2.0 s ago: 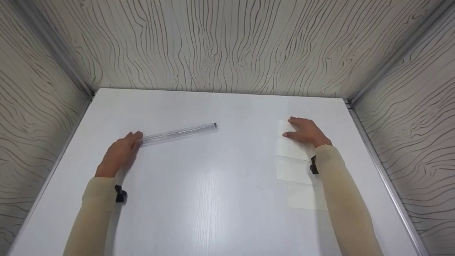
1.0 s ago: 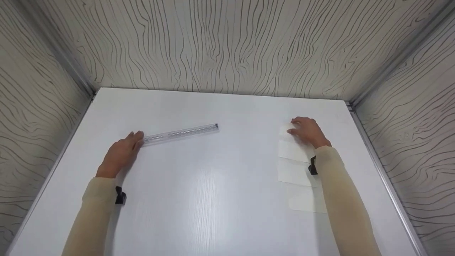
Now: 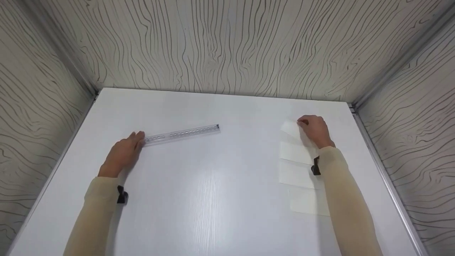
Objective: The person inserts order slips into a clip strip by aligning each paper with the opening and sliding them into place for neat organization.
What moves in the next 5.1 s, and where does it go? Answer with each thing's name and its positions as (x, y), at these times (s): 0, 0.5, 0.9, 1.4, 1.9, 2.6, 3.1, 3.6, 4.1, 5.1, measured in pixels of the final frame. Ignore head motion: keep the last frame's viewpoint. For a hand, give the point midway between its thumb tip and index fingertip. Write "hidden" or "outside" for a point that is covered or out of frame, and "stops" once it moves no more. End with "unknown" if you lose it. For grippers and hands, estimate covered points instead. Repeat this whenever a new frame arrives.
white paper order slip: (295, 131) (298, 129) (296, 123) (286, 117) (273, 117) (256, 126) (243, 132) (237, 134) (234, 138) (230, 139)
right hand: (304, 128) (308, 122) (307, 119) (298, 117) (287, 119) (269, 127) (256, 133) (248, 135) (246, 138) (241, 140)

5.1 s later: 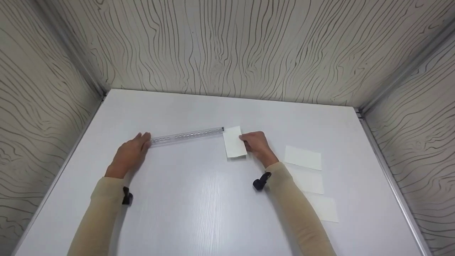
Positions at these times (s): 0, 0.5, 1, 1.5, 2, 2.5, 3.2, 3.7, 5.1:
white paper order slip: (235, 142) (231, 142) (229, 142) (225, 143) (222, 144) (219, 145) (214, 147) (211, 147) (198, 148)
right hand: (246, 143) (242, 143) (241, 143) (237, 144) (233, 145) unknown

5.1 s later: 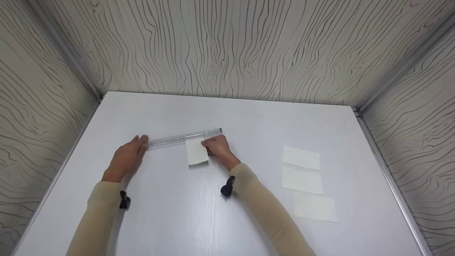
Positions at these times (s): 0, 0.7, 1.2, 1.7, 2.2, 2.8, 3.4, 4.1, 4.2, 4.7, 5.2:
white paper order slip: (196, 150) (189, 152) (184, 153) (181, 153) (178, 154) (171, 155) (165, 156) (161, 157) (159, 157) (154, 158) (152, 159)
right hand: (207, 150) (201, 152) (196, 152) (193, 152) (190, 153) (184, 154) (180, 154) (175, 156) (174, 156) (169, 157) (167, 156)

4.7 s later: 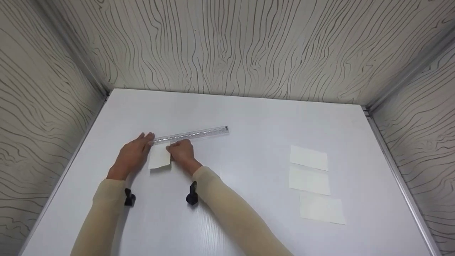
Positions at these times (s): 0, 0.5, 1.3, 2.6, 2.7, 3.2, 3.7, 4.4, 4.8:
right hand: (174, 155) (172, 154) (172, 155) (178, 156) (180, 155) (194, 151) (210, 149) (245, 149) (267, 148)

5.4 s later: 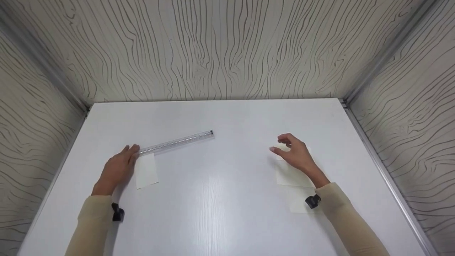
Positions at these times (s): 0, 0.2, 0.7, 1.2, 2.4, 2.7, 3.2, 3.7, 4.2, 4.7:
white paper order slip: (288, 151) (288, 151) (288, 151) (288, 151) (288, 151) (289, 149) (287, 151) (291, 143) (281, 136) (271, 135)
right hand: (280, 150) (284, 151) (288, 154) (288, 153) (288, 153) (290, 152) (292, 150) (298, 137) (296, 132) (288, 132)

